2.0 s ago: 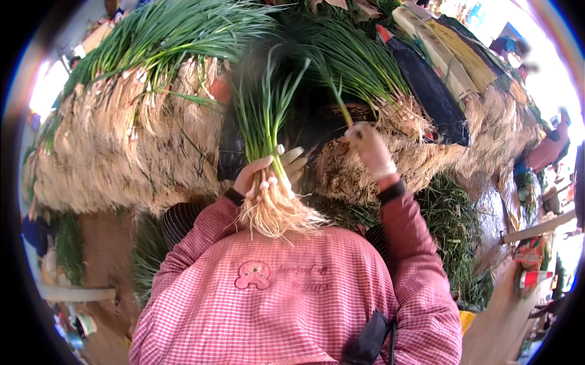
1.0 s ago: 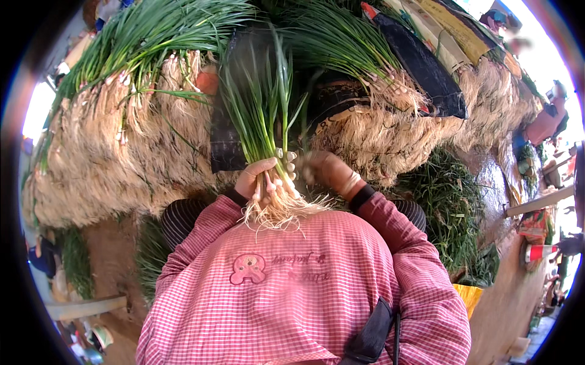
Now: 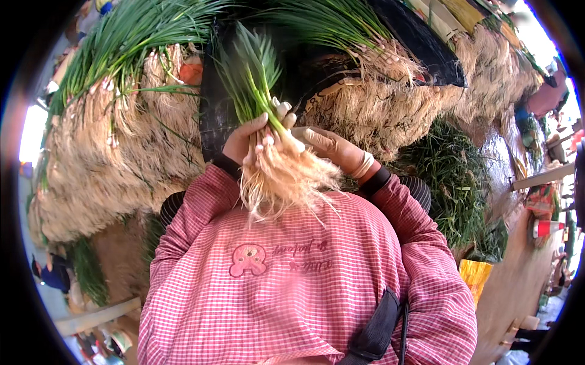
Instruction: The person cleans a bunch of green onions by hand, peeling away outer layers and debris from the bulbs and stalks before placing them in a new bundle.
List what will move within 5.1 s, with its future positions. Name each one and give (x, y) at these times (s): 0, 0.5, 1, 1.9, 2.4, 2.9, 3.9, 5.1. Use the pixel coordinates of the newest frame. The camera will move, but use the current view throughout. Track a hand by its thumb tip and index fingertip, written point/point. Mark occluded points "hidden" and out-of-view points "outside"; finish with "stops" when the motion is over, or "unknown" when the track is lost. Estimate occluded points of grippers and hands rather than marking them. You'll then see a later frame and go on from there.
bunch of green onions: (266, 123) (266, 98) (265, 96) (251, 121) (255, 130) (251, 135) (245, 136) (250, 131)
single green onion: hidden hidden hidden (325, 87) (289, 137) hidden hidden hidden
left hand: (265, 113)/(277, 104) (269, 86)/(276, 85) (270, 91)/(280, 92) (258, 118)/(273, 109) (259, 127)/(281, 123) (247, 135)/(263, 133) (248, 147)/(263, 134) (253, 157)/(275, 140)
right hand: (309, 138)/(295, 140) (348, 123)/(338, 99) (328, 163)/(322, 152) (347, 95)/(340, 95) (309, 130)/(307, 132) (363, 153)/(366, 145) (351, 66)/(358, 64) (289, 123)/(274, 126)

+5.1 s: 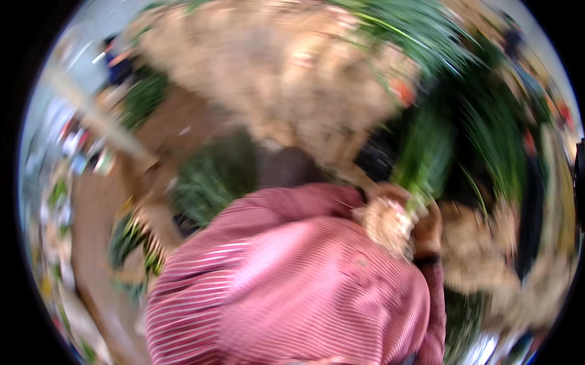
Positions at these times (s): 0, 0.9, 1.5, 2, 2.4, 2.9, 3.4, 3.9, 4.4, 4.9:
bunch of green onions: (410, 182) (406, 191) (406, 190) (407, 176) (405, 180) (403, 187) (406, 192) (401, 176) (405, 178) (413, 163)
thin green onion: hidden hidden (482, 202) (470, 203) (463, 226) (409, 207) hidden hidden hidden hidden
left hand: (396, 201)/(415, 204) (406, 200)/(418, 211) (401, 198)/(418, 201) (410, 185)/(418, 181) (407, 189)/(417, 185) (407, 196)/(403, 207) (403, 198)/(412, 200) (392, 186)/(397, 193) (399, 191)/(399, 194) (404, 177)/(411, 180)
right hand: (426, 200)/(414, 191) (403, 228)/(400, 225) (484, 217)/(490, 211) (471, 222)/(471, 219) (464, 247)/(458, 241) (408, 218)/(412, 217) (418, 215)/(421, 201) (407, 187)/(404, 187) (450, 225)/(443, 222) (411, 216)/(398, 208)

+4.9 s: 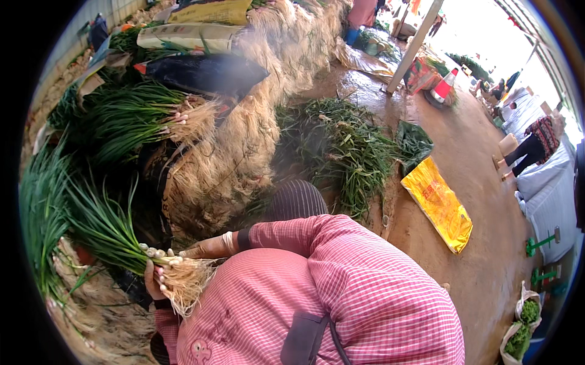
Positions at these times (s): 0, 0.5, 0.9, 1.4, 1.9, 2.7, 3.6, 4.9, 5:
bunch of green onions: (135, 255) (145, 246) (142, 248) (135, 259) (128, 263) (134, 267) (156, 257) stops
small handful of green onions: hidden hidden hidden (137, 130) (153, 100) (171, 137) (168, 244) hidden hidden
left hand: (149, 263)/(151, 255) (157, 242)/(161, 232) (151, 250)/(151, 236) (141, 266)/(139, 241) (123, 276)/(130, 242) (130, 274)/(139, 245) (159, 259)/(173, 268) (166, 261)/(178, 268) (166, 262)/(178, 267)
right hand: (181, 255)/(179, 264) (181, 227)/(166, 220) (180, 242)/(166, 241) (174, 137)/(175, 130) (184, 102)/(182, 99) (209, 126)/(219, 124) (175, 232)/(176, 226) stops

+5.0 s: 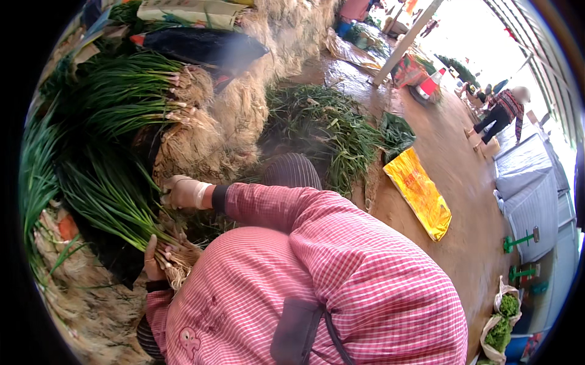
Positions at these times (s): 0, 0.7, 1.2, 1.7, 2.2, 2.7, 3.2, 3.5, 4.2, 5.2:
bunch of green onions: (142, 230) (133, 234) (146, 237) (145, 234) (146, 236) (133, 246) (138, 238) (135, 241) (132, 249) (132, 250)
left hand: (152, 235)/(164, 241) (142, 242)/(152, 240) (148, 240)/(159, 232) (146, 242)/(163, 230) (158, 239)/(173, 244) (137, 254)/(146, 228) (141, 243)/(151, 228) (139, 244)/(149, 228) (130, 254)/(141, 236) (131, 255)/(140, 237)
right hand: (161, 204)/(166, 198) (148, 208)/(152, 210) (180, 149)/(181, 154) (157, 187)/(154, 197) (157, 221)/(160, 219) (175, 147)/(180, 144) (171, 238)/(177, 234) (146, 223)/(148, 213) (145, 204)/(149, 202) (152, 202)/(147, 194)

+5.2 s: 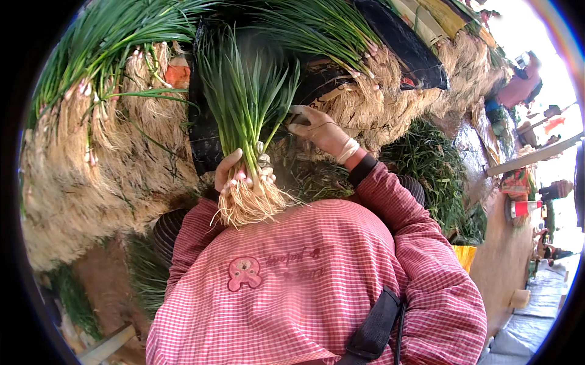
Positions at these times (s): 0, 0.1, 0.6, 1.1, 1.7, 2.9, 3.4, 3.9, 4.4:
bunch of green onions: (245, 146) (246, 144) (248, 148) (258, 150) (242, 153) (246, 146) (235, 150) (218, 145) (234, 153)
left hand: (240, 150)/(264, 143) (242, 148)/(266, 141) (244, 151)/(268, 150) (255, 153)/(268, 164) (247, 161)/(266, 151) (251, 150)/(272, 141) (234, 154)/(252, 145) (197, 175)/(209, 156) (225, 150)/(254, 136)
right hand: (291, 124)/(289, 114) (283, 123)/(280, 116) (287, 120)/(290, 114) (289, 163)/(287, 155) (340, 88)/(337, 84) (301, 155)/(302, 148) (302, 115)/(305, 116) (265, 131)/(256, 137) (287, 116)/(282, 121)

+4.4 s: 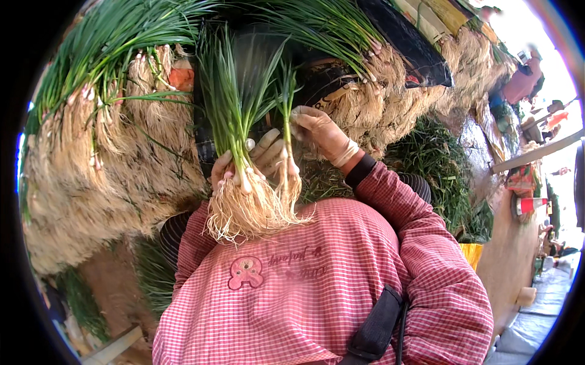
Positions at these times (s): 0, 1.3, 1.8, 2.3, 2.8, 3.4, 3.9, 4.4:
bunch of green onions: (238, 153) (254, 144) (250, 145) (248, 145) (231, 141) (224, 138) (233, 147) (322, 75)
green onion leaf: hidden hidden hidden (291, 86) (301, 125) hidden hidden hidden
green onion leaf: hidden hidden hidden hidden hidden (264, 91) (323, 113) hidden
left hand: (229, 151)/(257, 136) (245, 151)/(267, 146) (239, 149)/(264, 151) (236, 149)/(262, 155) (222, 140)/(249, 138) (213, 147)/(241, 142) (210, 151)/(238, 142) (286, 58)/(314, 57)
right hand: (290, 116)/(285, 121) (282, 97)/(281, 103) (282, 91)/(282, 100) (289, 93)/(287, 98) (318, 158)/(312, 163) (278, 85)/(276, 89) (378, 97)/(367, 98) (380, 139)/(354, 108)

